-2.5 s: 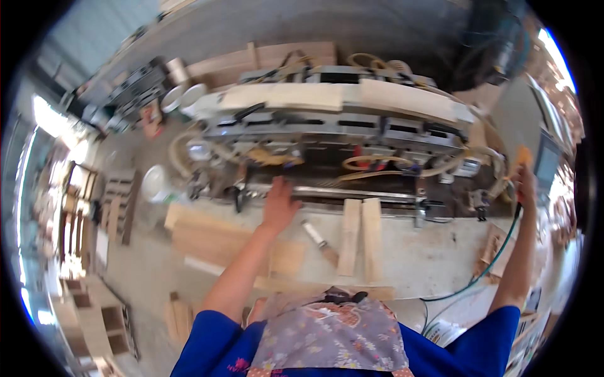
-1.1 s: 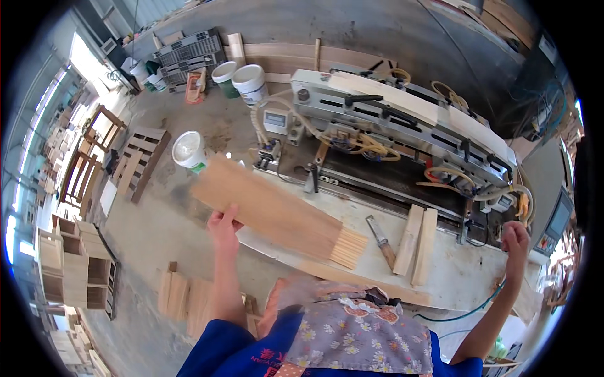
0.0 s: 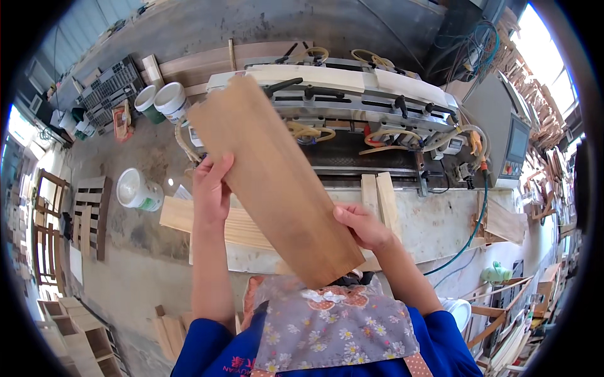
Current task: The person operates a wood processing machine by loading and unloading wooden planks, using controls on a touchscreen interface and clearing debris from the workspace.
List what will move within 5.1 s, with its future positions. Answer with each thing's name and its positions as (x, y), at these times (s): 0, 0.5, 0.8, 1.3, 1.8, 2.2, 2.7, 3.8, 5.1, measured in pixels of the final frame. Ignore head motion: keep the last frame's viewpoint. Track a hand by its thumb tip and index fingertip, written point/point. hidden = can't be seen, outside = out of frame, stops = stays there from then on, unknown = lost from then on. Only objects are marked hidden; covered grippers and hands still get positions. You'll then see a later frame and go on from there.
brown plank with dovetailed end: (272, 179) (331, 159) (332, 157) (329, 148) (306, 154) (309, 151) (315, 148) (311, 158) (319, 235)
left hand: (221, 155)/(229, 148) (318, 203)/(322, 176) (321, 219)/(324, 182) (318, 212)/(320, 187) (290, 193)/(298, 179) (292, 194)/(299, 180) (294, 199)/(297, 182) (293, 205)/(300, 188) (307, 211)/(310, 203)
right hand: (333, 213)/(315, 217) (366, 182)/(345, 181) (365, 183)/(346, 182) (368, 186)/(349, 182) (345, 221)/(339, 203) (346, 219)/(341, 201) (346, 215)/(339, 199) (341, 222)/(337, 208) (344, 208)/(335, 196)

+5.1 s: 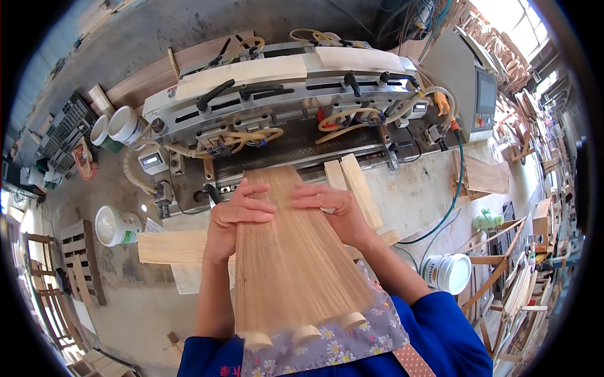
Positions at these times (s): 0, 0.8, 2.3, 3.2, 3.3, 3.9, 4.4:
brown plank with dovetailed end: (288, 250) (260, 34) (215, 41) stops
whitish backing board: (241, 75) (241, 75) (241, 75) (241, 75) (251, 64) outside (254, 41)
left hand: (269, 227)/(270, 218) (226, 99)/(223, 73) (213, 62)/(215, 48) stops
right hand: (309, 211)/(295, 202) (299, 97)/(291, 83) (232, 46)/(237, 43) (301, 74)/(295, 52) (310, 61)/(305, 42) outside (253, 41)/(248, 30)

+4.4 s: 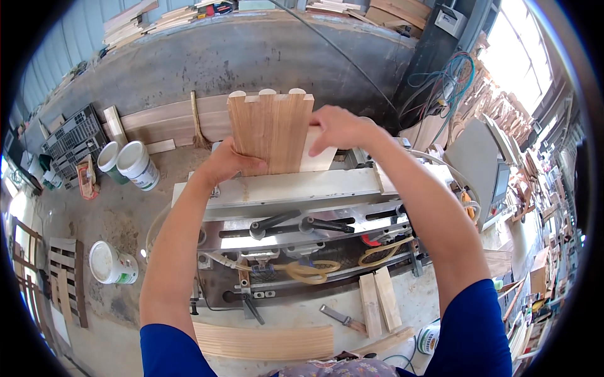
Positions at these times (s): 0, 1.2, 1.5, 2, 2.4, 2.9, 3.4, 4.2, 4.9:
brown plank with dovetailed end: (270, 134) (291, 149) (291, 150) (277, 127) (280, 128) (279, 126) (278, 128) (282, 121) (290, 85)
whitish backing board: (319, 151) (316, 162) (317, 161) (316, 161) (319, 161) (315, 156) (312, 160) (314, 162) (326, 134)
left hand: (264, 164)/(265, 144) (288, 124)/(308, 89) (289, 125)/(310, 92) (154, 292)/(156, 290) (184, 306)/(195, 310) (184, 319)/(177, 315) (236, 329)/(229, 322) (194, 305)/(195, 301) (186, 302)/(180, 293)
right hand: (317, 150)/(310, 130) (304, 162)/(308, 140) (304, 161)/(307, 139) (305, 153)/(304, 132) (307, 154)/(308, 132) (296, 144)/(303, 124) (293, 146)/(304, 130) (297, 139)/(297, 118) (303, 102)/(307, 84)

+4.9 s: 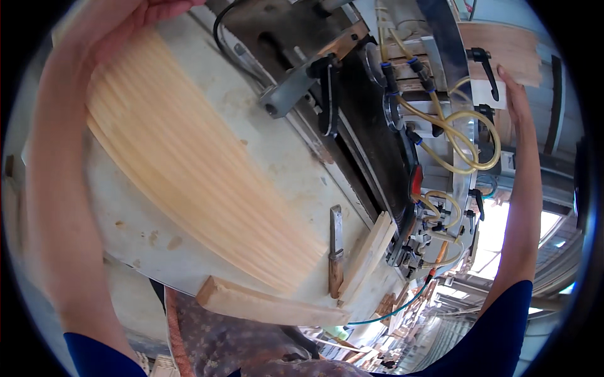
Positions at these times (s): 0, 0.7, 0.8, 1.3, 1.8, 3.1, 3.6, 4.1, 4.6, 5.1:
brown plank with dovetailed end: (500, 52) (523, 50) (526, 50) (527, 50) (529, 53) (526, 55) (527, 51) (527, 53) (501, 55) (506, 49)
whitish backing board: (488, 92) (507, 94) (510, 93) hidden hidden hidden hidden hidden (492, 96) (497, 94)
right hand: (501, 67)/(496, 63) (516, 71)/(508, 68) (520, 73)/(511, 71) (521, 73)/(514, 72) (520, 72)/(513, 72) (517, 77)/(509, 75) (530, 74)/(522, 68) (531, 75)/(522, 70) (518, 75)/(511, 71) (312, 315)/(333, 231)

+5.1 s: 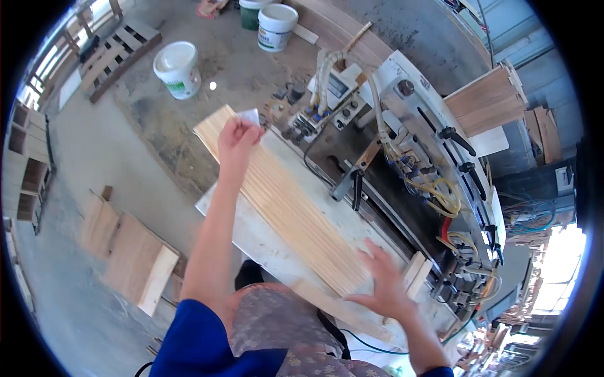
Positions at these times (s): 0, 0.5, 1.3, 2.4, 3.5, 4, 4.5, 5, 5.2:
long pale pine plank: (280, 207) (275, 199) (333, 277) (370, 279) (296, 284) (326, 224) (325, 213) stops
left hand: (255, 129)/(253, 127) (264, 223)/(256, 190) (206, 164)/(204, 153) (368, 296)/(363, 261) (249, 294)/(240, 292) (303, 228)/(291, 231) (318, 206)/(301, 212) stops
right hand: (352, 297)/(365, 251) (322, 272)/(338, 233) (377, 341)/(381, 299) (370, 327)/(367, 316) (366, 262)/(377, 244) (328, 243)/(309, 245) (330, 216)/(318, 220) stops

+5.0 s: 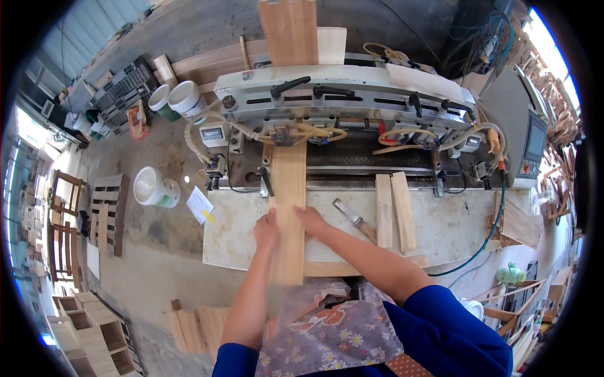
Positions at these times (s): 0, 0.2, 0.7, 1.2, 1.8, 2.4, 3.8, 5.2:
long pale pine plank: (287, 205) (287, 203) (302, 202) (301, 201) (301, 201) (298, 194) (291, 202) (476, 254)
short wooden strip: (384, 210) (384, 210) (384, 210) (384, 209) (315, 171) (312, 155) stops
left hand: (271, 208)/(274, 219) (273, 210)/(273, 220) (301, 196)/(288, 173) unknown
right hand: (295, 207)/(293, 214) (295, 208)/(294, 215) (287, 213)/(292, 218) (374, 242)/(387, 225) (318, 196)/(317, 180) (316, 162)/(315, 155) (293, 209)/(295, 215) (371, 250)/(366, 252)

